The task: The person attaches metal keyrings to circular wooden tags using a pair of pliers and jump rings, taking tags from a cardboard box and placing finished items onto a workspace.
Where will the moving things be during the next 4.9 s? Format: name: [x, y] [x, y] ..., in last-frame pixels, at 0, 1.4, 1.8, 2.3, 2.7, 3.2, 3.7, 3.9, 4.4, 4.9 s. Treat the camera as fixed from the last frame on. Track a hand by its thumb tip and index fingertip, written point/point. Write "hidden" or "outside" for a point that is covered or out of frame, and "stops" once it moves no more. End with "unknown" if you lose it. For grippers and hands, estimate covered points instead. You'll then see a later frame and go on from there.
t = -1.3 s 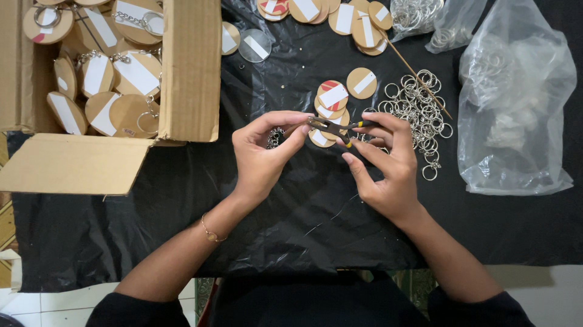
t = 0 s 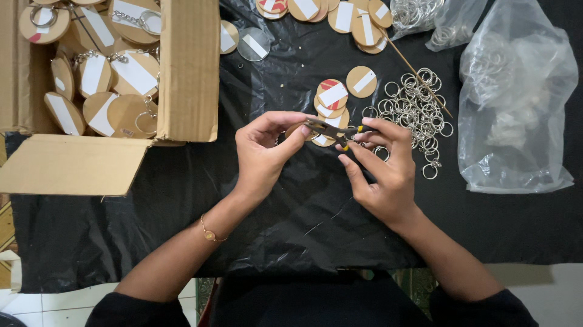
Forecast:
needle-nose pliers with black and yellow handles: [339, 134] [342, 137] [366, 137] [357, 145] [348, 147] [343, 147] [344, 150] [335, 158] [308, 178] [299, 195]
round tan tag with keyring attached: [293, 127] [298, 129] [299, 127] [226, 57] [151, 14] outside outside stops
left hand: [312, 128]/[305, 113] [312, 130]/[307, 115] [312, 128]/[306, 114] [226, 66]/[220, 58] unknown
right hand: [342, 152]/[348, 142] [350, 151]/[355, 144] [371, 155]/[369, 152] [369, 161]/[366, 156] [362, 164]/[360, 162] [358, 166]/[355, 163] [359, 168]/[357, 165] [347, 173]/[346, 170] [323, 191]/[328, 187] [316, 204]/[321, 196]

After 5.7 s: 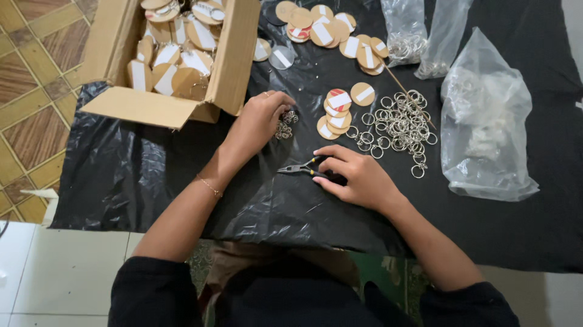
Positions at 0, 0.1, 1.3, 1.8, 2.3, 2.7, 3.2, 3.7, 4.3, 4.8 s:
round tan tag with red print and white label: [338, 100] [338, 100] [338, 100] [338, 100] [338, 100] [338, 100] [341, 100] [338, 98] [322, 121] [326, 127]
small metal jump ring: hidden hidden hidden hidden [335, 135] [352, 127] [355, 128] [352, 129] [352, 128] [343, 116]
left hand: [282, 107]/[291, 106] [277, 109]/[290, 105] [285, 141]/[287, 122] [291, 129]/[287, 127] [333, 135]/[333, 133] [353, 127]/[354, 118] [349, 102]/[339, 74] [345, 105]/[340, 82] [334, 115]/[335, 103] [333, 120]/[337, 106]
right hand: [317, 180]/[324, 174] [317, 180]/[323, 174] [316, 174]/[322, 167] [317, 172]/[322, 165] [332, 144]/[335, 138] [350, 131]/[355, 128] [354, 131]/[358, 130] [352, 132]/[355, 131] [354, 130]/[355, 123] [346, 120]/[349, 111]

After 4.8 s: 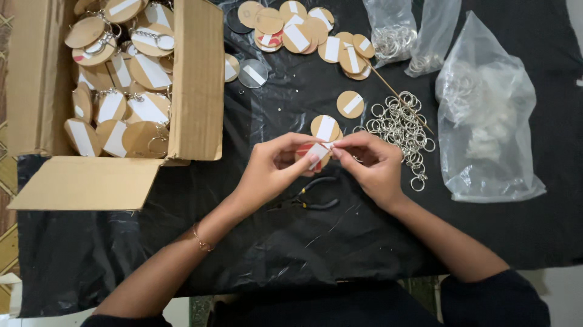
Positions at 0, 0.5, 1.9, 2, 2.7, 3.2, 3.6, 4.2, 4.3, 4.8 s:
small metal jump ring: [332, 146] [329, 150] [329, 157] [328, 157] [329, 161] [328, 160] [329, 162] [327, 161] stops
left hand: [321, 157]/[324, 139] [321, 160]/[329, 141] [323, 166]/[328, 152] [323, 166]/[324, 157] [325, 169]/[323, 162] [324, 166]/[324, 159] [322, 164]/[326, 159] stops
right hand: [335, 150]/[338, 141] [333, 154]/[333, 149] [329, 160]/[330, 158] [327, 161]/[329, 158] [329, 165]/[332, 163] [329, 162]/[333, 160] [328, 163]/[333, 161] [382, 124]/[385, 115] [390, 125]/[397, 115] [391, 126]/[395, 119]

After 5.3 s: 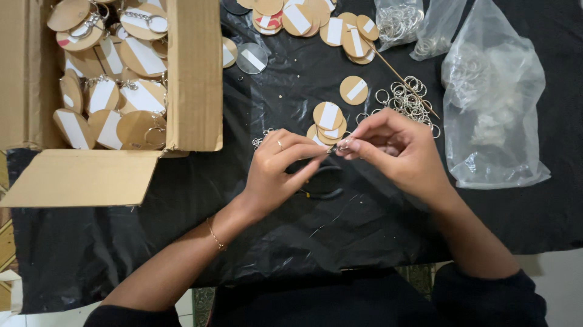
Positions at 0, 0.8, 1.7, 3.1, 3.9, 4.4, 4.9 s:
metal keyring with short chain: [344, 147] [332, 157] [346, 147] stops
right hand: [350, 145]/[352, 135] [332, 152]/[331, 147] [356, 139]/[357, 134] [358, 138]/[359, 135] [351, 136]/[354, 132] stops

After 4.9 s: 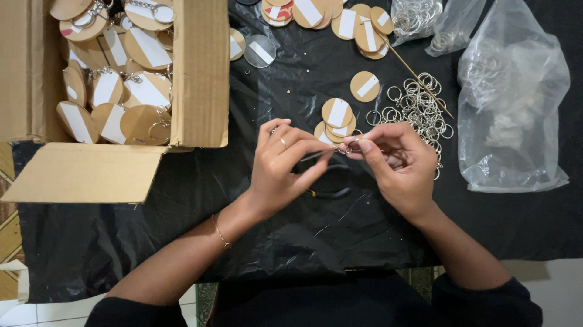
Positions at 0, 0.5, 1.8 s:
needle-nose pliers with black and yellow handles: [310, 190] [310, 190] [374, 126]
round tan tag with red print and white label: [317, 155] [300, 143] [326, 116]
small metal jump ring: [336, 149] hidden [348, 104]
metal keyring with short chain: [354, 146] hidden [348, 117]
left hand: [329, 153]/[329, 148] [317, 142]/[316, 133] [345, 106]/[341, 106]
right hand: [363, 141]/[367, 137] [322, 202]/[330, 177] [372, 167]/[369, 170]

